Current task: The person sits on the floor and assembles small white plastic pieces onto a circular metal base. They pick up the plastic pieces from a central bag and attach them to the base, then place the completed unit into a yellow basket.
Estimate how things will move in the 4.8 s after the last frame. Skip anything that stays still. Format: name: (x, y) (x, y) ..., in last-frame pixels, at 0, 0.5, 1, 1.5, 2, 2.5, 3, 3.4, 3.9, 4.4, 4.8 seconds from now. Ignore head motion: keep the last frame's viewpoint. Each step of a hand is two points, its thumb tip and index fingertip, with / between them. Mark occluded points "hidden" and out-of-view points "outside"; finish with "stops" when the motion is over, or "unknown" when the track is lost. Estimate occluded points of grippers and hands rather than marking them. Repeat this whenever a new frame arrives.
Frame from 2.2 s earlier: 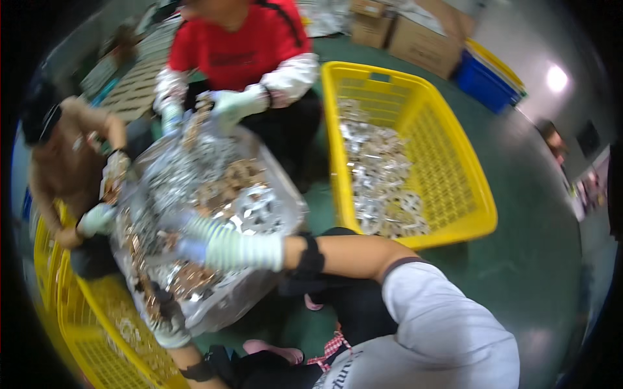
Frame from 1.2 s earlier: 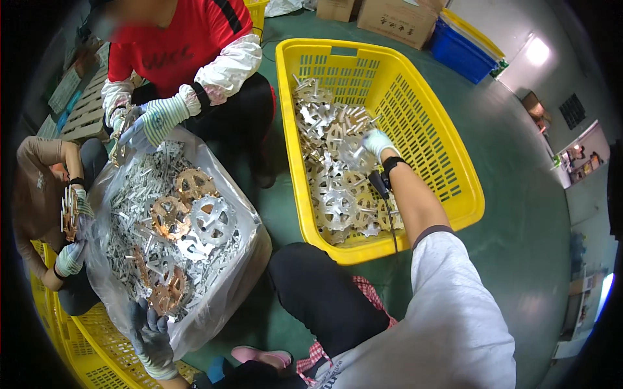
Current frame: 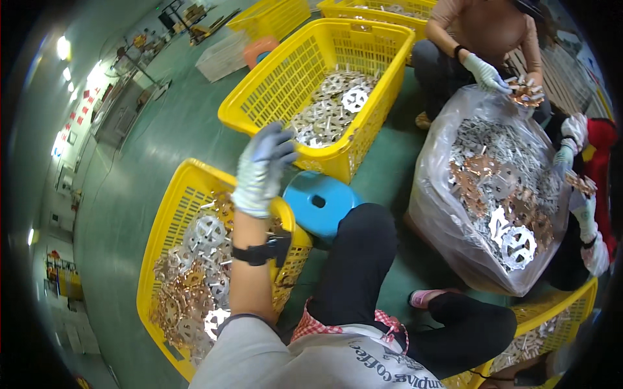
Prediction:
round copper base with prongs: hidden hidden (213, 238) (353, 163) (496, 218) (484, 173) (482, 185) (479, 230) (480, 220) (476, 224) (480, 226)
small white plastic piece: hidden hidden hidden hidden hidden hidden hidden (517, 200) (504, 195) (501, 205) (501, 204)
left hand: (269, 143)/(278, 128) (261, 241)/(256, 242) (240, 252)/(242, 250) (319, 171)/(336, 157) (500, 180)/(499, 182) (476, 161)/(477, 149) (482, 157)/(482, 156) (500, 208)/(498, 209) (497, 196)/(489, 202) (493, 206)/(485, 207) (494, 209)/(488, 209)

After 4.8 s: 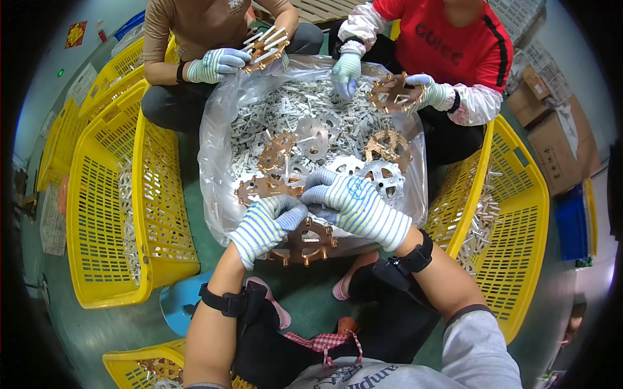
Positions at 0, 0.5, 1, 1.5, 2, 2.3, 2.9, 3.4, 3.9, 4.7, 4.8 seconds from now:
round copper base with prongs: (303, 239) (300, 222) (296, 211) (295, 210) (300, 227) (306, 212) (299, 204) (297, 215) (308, 206) (298, 196) (298, 196)
small white plastic piece: (308, 194) (306, 198) (302, 203) (300, 206) hidden hidden hidden hidden hidden (276, 217) (277, 219)
small white plastic piece: hidden hidden hidden hidden hidden (318, 184) hidden hidden (308, 192) (300, 194) (300, 196)
left hand: (303, 208)/(300, 208) (292, 201)/(298, 190) (305, 211)/(305, 189) (311, 217)/(301, 196) (301, 202)/(297, 196) (294, 205)/(292, 179) (315, 208)/(309, 200) (300, 197)/(301, 189) (297, 196)/(294, 173) (313, 207)/(295, 181) (312, 208)/(295, 184)
right hand: (317, 210)/(307, 196) (318, 212)/(312, 202) (316, 215)/(311, 201) (314, 218)/(310, 208) (312, 220)/(311, 185) (323, 200)/(324, 177) (323, 186)/(301, 190) (315, 206)/(315, 201) (320, 197)/(313, 189) (318, 209)/(311, 192) (318, 213)/(311, 194)

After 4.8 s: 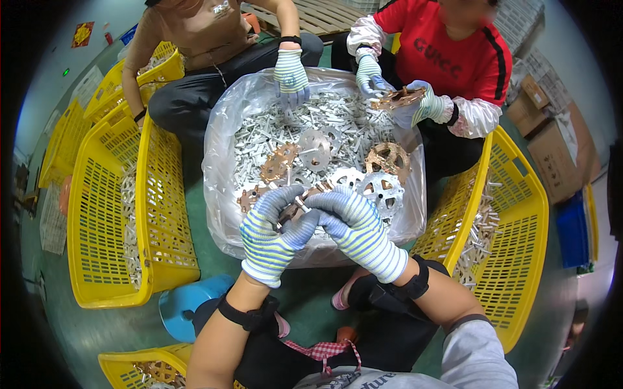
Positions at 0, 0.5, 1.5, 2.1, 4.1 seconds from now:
round copper base with prongs: (300, 204) (304, 218) (309, 210) (310, 215) (285, 197)
small white plastic piece: (302, 204) (307, 200) (318, 193) hidden (294, 183)
left hand: (313, 217)/(297, 193) (305, 198)/(300, 184) (307, 209)/(302, 181) (303, 215)/(308, 190) (269, 191)/(263, 177)
right hand: (319, 221)/(312, 203) (346, 183)/(334, 168) (331, 198)/(334, 185) (311, 225)/(310, 210) (343, 185)/(339, 182)

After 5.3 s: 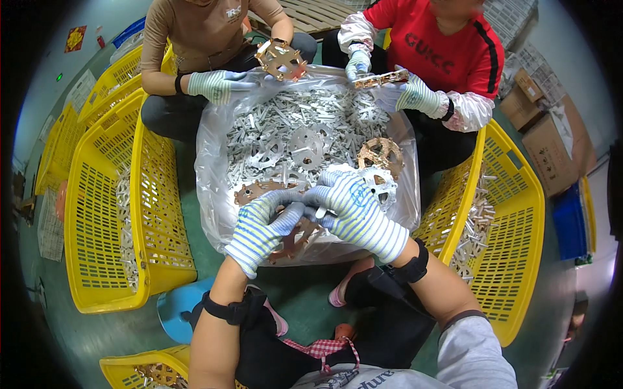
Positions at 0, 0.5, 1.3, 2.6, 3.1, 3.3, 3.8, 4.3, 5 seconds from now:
round copper base with prongs: (292, 231) (299, 210) (297, 200) (299, 234) (301, 243) (300, 241) (297, 237) (300, 245) (276, 174)
small white plastic piece: hidden hidden (270, 220) (286, 206) (279, 210) (280, 211) (276, 208) (286, 185) (301, 154)
small white plastic piece: hidden hidden (290, 199) (310, 213) (305, 217) (306, 219) (301, 215) (294, 231) (306, 176)
small white plastic piece: (320, 213) (300, 205) hidden (334, 240) (337, 250) (336, 249) (332, 247) (334, 256) (296, 198)
left hand: (297, 206)/(298, 196) (287, 196)/(293, 178) (305, 208)/(293, 185) (295, 207)/(287, 196) (292, 213)/(290, 202) (294, 215)/(291, 203) (289, 211)/(288, 203) (292, 205)/(298, 207) (246, 181)/(248, 170)
right hand: (312, 215)/(310, 199) (307, 210)/(301, 203) (305, 217)/(299, 202) (319, 212)/(326, 208) (318, 213)/(322, 215) (317, 215)/(322, 216) (312, 229)/(312, 213) (305, 228)/(315, 215) (349, 148)/(332, 176)

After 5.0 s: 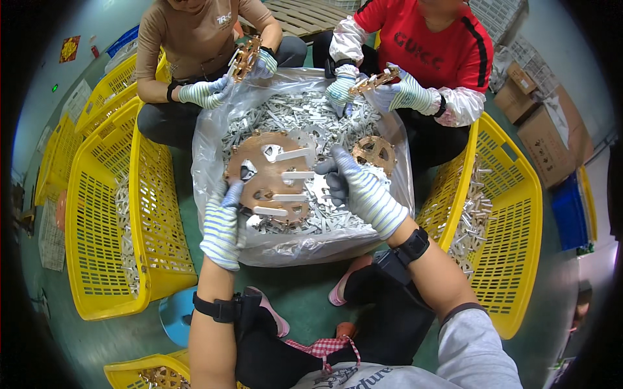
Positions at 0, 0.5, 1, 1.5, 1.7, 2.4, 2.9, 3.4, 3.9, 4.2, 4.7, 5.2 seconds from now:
round copper base with prongs: (269, 175) (303, 249) (292, 249) (293, 214) (290, 215) (295, 204) (294, 199) (287, 208) (291, 216) (297, 225) (300, 222) (294, 211)
small white plastic piece: (292, 155) (324, 269) (314, 267) hidden hidden hidden hidden hidden hidden hidden hidden hidden
small white plastic piece: (298, 175) (307, 279) (296, 277) hidden hidden hidden hidden hidden hidden hidden hidden hidden
small white plastic piece: (289, 197) (285, 277) (275, 277) hidden hidden hidden hidden hidden hidden hidden hidden hidden
small white plastic piece: hidden hidden (298, 203) (293, 202) (291, 202) (281, 202) (278, 202) hidden hidden hidden hidden hidden
left hand: (240, 182)/(242, 172) (297, 212)/(299, 203) (284, 211)/(284, 209) (292, 219)/(289, 202) (281, 209)/(281, 192) (283, 212)/(284, 185) (294, 210)/(287, 187) (272, 191)/(271, 184) (270, 194)/(270, 183) (278, 200)/(281, 188) (283, 204)/(285, 185) (295, 206)/(287, 188)
right hand: (338, 146)/(323, 174) (323, 174)/(310, 189) (319, 177)/(306, 169) (308, 194)/(311, 183) (302, 210)/(299, 203) (293, 214)/(287, 205) (296, 218)/(286, 208) (299, 210)/(291, 199) (311, 197)/(301, 179) (305, 205)/(301, 193) (299, 208)/(296, 189) (298, 215)/(292, 199)

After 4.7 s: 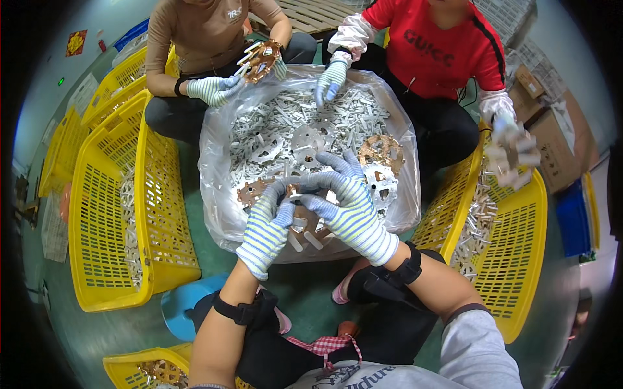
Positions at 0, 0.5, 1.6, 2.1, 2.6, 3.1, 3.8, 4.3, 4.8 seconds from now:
round copper base with prongs: (307, 218) (301, 207) (284, 208) (308, 247) (303, 233) (305, 229) (304, 214) (301, 209) (298, 206)
small white plastic piece: hidden hidden hidden (325, 182) (312, 190) (299, 198) (295, 201) (293, 202) hidden
left hand: (291, 199)/(293, 181) (303, 202)/(295, 184) (261, 190)/(262, 175) (302, 201)/(305, 198) (297, 200)/(297, 203) (299, 205)/(295, 196) (293, 202)/(298, 183) (288, 202)/(293, 182) (287, 191)/(284, 182)
right hand: (307, 204)/(304, 185) (305, 211)/(300, 195) (335, 212)/(331, 205) (327, 188)/(318, 178) (335, 168)/(334, 138) (310, 201)/(304, 195) (304, 209)/(304, 195) (302, 211)/(298, 197) (316, 190)/(311, 182)

